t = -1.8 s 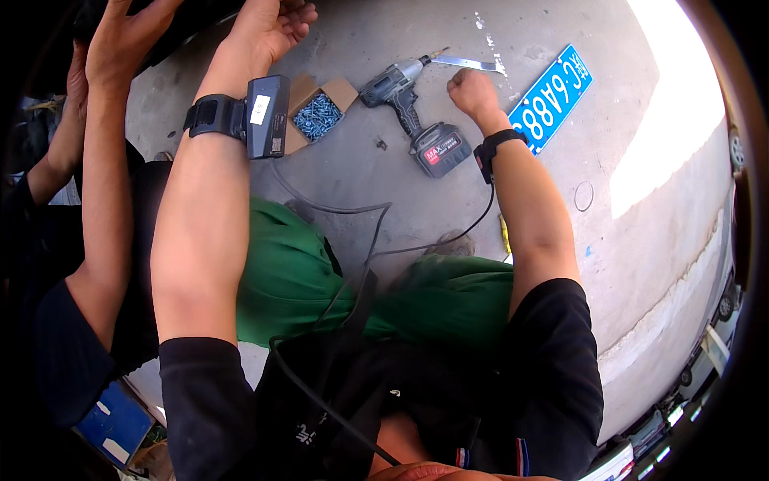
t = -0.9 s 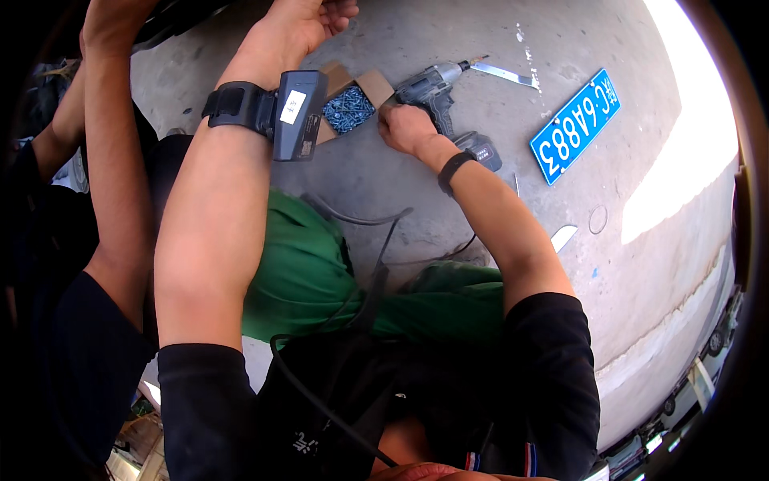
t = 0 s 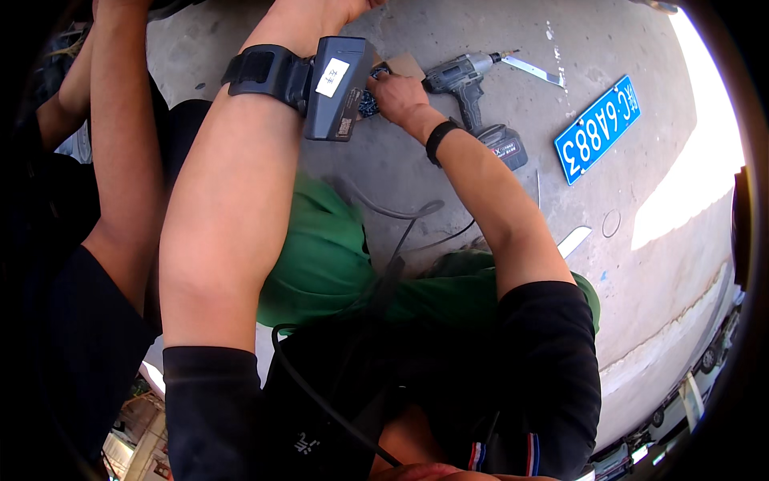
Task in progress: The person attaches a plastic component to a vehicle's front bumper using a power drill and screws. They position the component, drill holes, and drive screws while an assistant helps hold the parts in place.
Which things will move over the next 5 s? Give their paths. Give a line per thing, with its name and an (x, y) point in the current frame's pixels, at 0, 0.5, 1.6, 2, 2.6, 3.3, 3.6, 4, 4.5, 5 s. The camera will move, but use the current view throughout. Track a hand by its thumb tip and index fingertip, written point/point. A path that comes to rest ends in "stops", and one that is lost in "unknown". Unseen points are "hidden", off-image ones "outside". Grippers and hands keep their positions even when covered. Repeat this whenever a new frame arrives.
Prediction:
left hand: outside outside (365, 48)/(370, 48) (369, 55)/(370, 49) (383, 49)/(385, 62) (394, 60)/(388, 63) (403, 60)/(394, 63) (415, 59)/(411, 59) (423, 58)/(415, 64) (421, 58)/(415, 67)
right hand: (383, 90)/(373, 83) (385, 90)/(376, 82) (393, 47)/(379, 44) (407, 68)/(404, 59) (420, 132)/(418, 118) (414, 116)/(408, 108) (419, 112)/(415, 104) (418, 110)/(413, 105) (421, 112)/(415, 108) (416, 115)/(412, 112)

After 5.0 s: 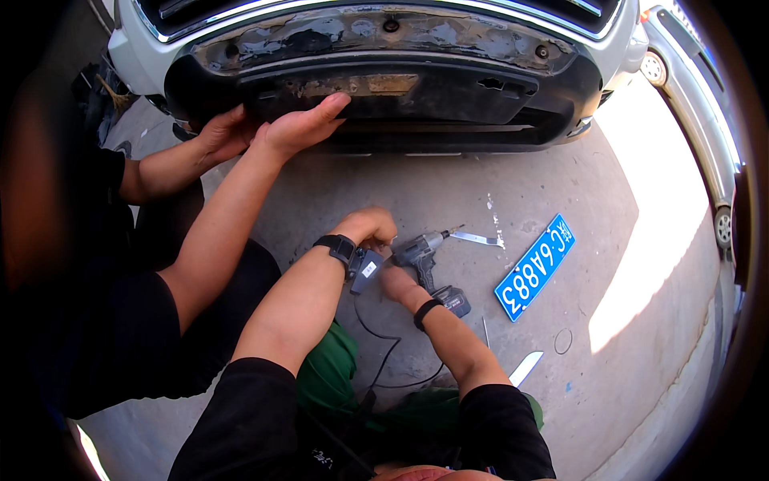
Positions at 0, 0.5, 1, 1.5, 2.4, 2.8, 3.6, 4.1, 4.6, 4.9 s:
silver screw: hidden hidden hidden (407, 186) (415, 209) (419, 203) (420, 175) (426, 175) stops
small dark metal washer: hidden hidden hidden hidden (431, 207) (430, 212) (428, 188) (426, 171) (435, 168) (433, 168)
left hand: (389, 239)/(384, 245) (392, 233)/(390, 240) (396, 223)/(396, 230) (407, 190)/(407, 194) (410, 216)/(410, 223) (416, 206)/(417, 213) (423, 176)/(415, 176) (433, 180)/(423, 165) (431, 178)/(427, 160) (433, 181)/(432, 162)
right hand: (385, 282)/(383, 280) (394, 271)/(389, 268) (406, 239)/(403, 234) (418, 196)/(413, 192) (427, 189)/(422, 196) (427, 191)/(419, 193) (428, 165)/(421, 168) (436, 162)/(426, 163) (435, 156)/(422, 156) (434, 152)/(422, 147)

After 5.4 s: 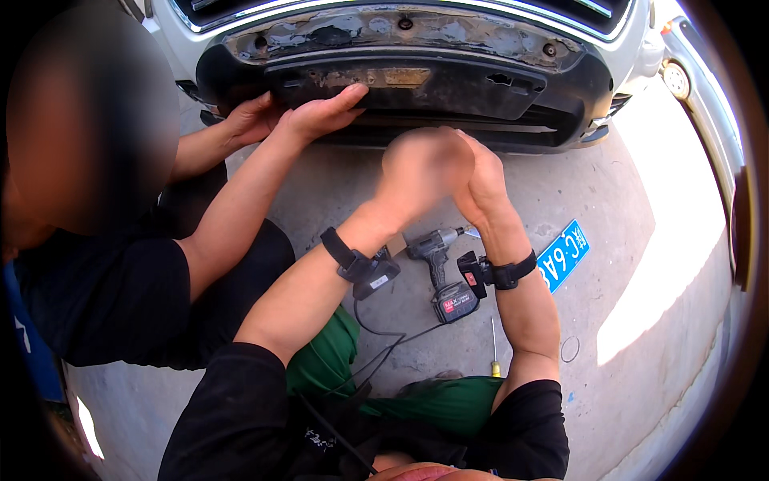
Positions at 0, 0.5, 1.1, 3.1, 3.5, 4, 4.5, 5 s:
left hand: (452, 165)/(455, 146) (411, 113)/(413, 106) (234, 55)/(242, 54) (253, 56)/(254, 56) (253, 55)/(253, 56) (243, 59)/(245, 60) (253, 56)/(249, 55) (245, 46)/(231, 28)
right hand: (455, 135)/(437, 127) (448, 118)/(418, 105) (461, 98)/(446, 115) (478, 93)/(482, 76) (475, 93)/(485, 76) (467, 90)/(476, 77) (474, 92)/(481, 75) (474, 92)/(480, 75)

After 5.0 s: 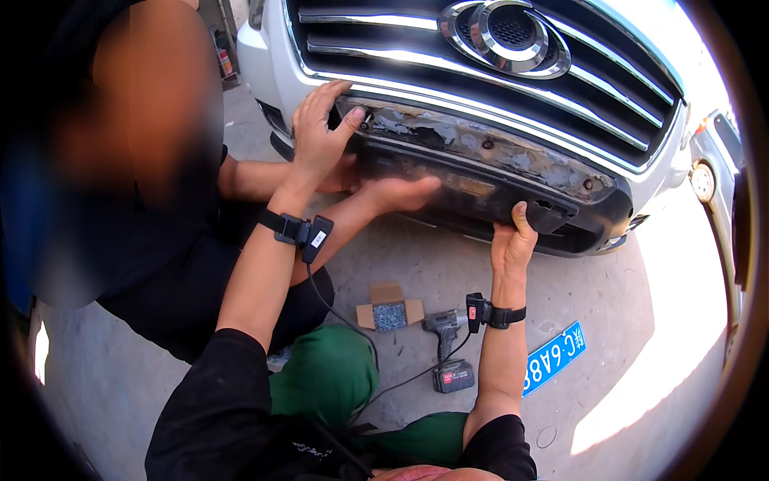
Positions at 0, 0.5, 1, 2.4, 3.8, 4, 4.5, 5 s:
left hand: (361, 112)/(351, 89) (366, 129)/(363, 116) (367, 123)/(366, 112) (369, 125)/(366, 115) (358, 125)/(357, 120) (362, 124)/(360, 121) (360, 127)/(359, 121) (364, 122)/(360, 116)
right hand: (521, 203)/(529, 188) (521, 203)/(528, 189) (522, 205)/(529, 189) (522, 205)/(533, 190) (535, 203)/(540, 189) stops

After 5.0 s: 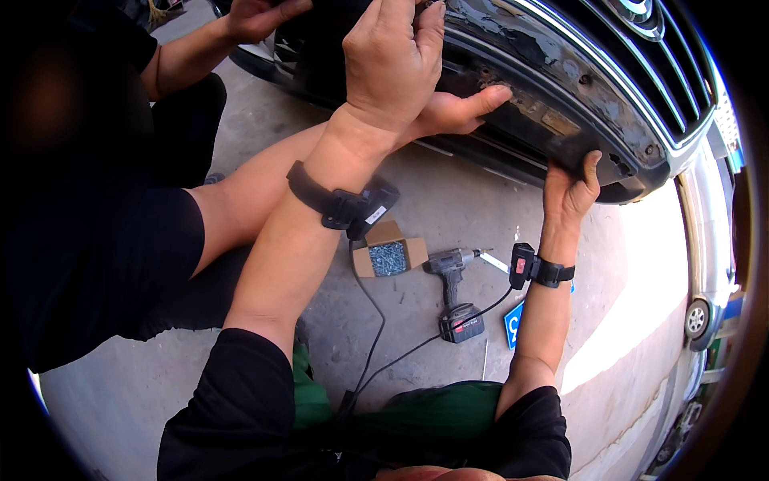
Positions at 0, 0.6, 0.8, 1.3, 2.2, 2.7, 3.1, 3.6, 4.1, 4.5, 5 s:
grey cordless impact drill: (452, 284) (452, 284) (452, 284) (454, 283) (473, 279) (565, 255) (542, 224) (528, 229) (473, 224) (435, 218) (437, 197)
silver screw: (439, 7) (444, 9) (440, 7) outside (424, 11) (442, 19) (452, 21) (450, 23) (441, 21) (432, 13) (432, 13)
small dark metal washer: hidden hidden hidden hidden (422, 12) (438, 19) (452, 23) (450, 25) (440, 25) (430, 20) (430, 20)
left hand: (437, 3)/outside (448, 7)/outside (443, 6)/outside (425, 5)/outside (434, 12)/outside (442, 18)/(448, 6) (448, 24)/(455, 8) (441, 22)/(453, 5) (479, 65)/(437, 6) (501, 387)/(532, 152) (506, 445)/(547, 372)
right hand: (597, 153)/(594, 134) (593, 149)/(587, 132) (585, 152)/(574, 135) (456, 276)/(475, 268) (464, 283)/(473, 273) (498, 280)/(510, 250) (475, 266)/(490, 232) (443, 285)/(498, 212) (413, 295)/(479, 190) (389, 290)/(463, 192) (403, 261)/(421, 187)

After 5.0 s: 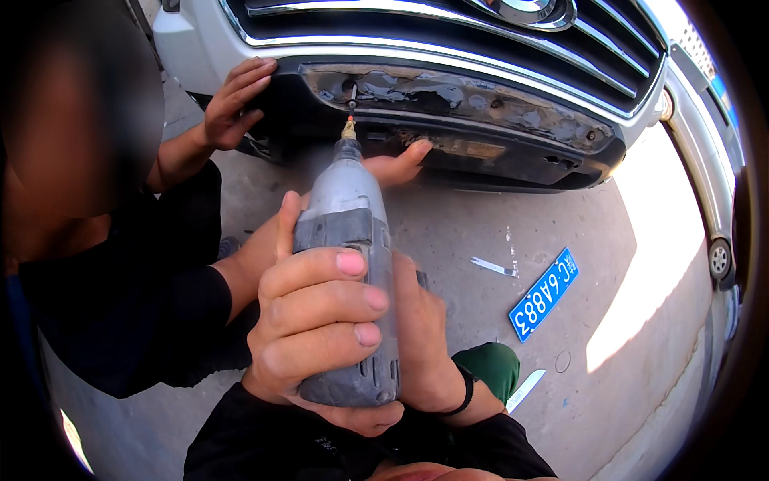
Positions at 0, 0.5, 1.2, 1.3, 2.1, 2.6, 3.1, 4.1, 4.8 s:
grey cordless impact drill: (346, 265) (349, 261) (304, 261) (299, 262) (307, 259) (311, 256) (307, 257) (315, 235) (315, 226)
left hand: (412, 405)/(365, 350) (414, 402)/(365, 348) (322, 417)/(283, 343) (314, 416)/(279, 342) (312, 412)/(289, 342) (332, 320)/(296, 339) (330, 300)/(289, 335) (331, 309)/(295, 314) (334, 323)/(301, 277)
right hand: (344, 299)/(354, 250) (352, 278)/(346, 256) (348, 256)/(322, 259) (345, 255)/(320, 258) (335, 257)/(313, 261) (338, 256)/(315, 263) (339, 254)/(316, 262) (345, 236)/(314, 249) (309, 259)/(335, 228)

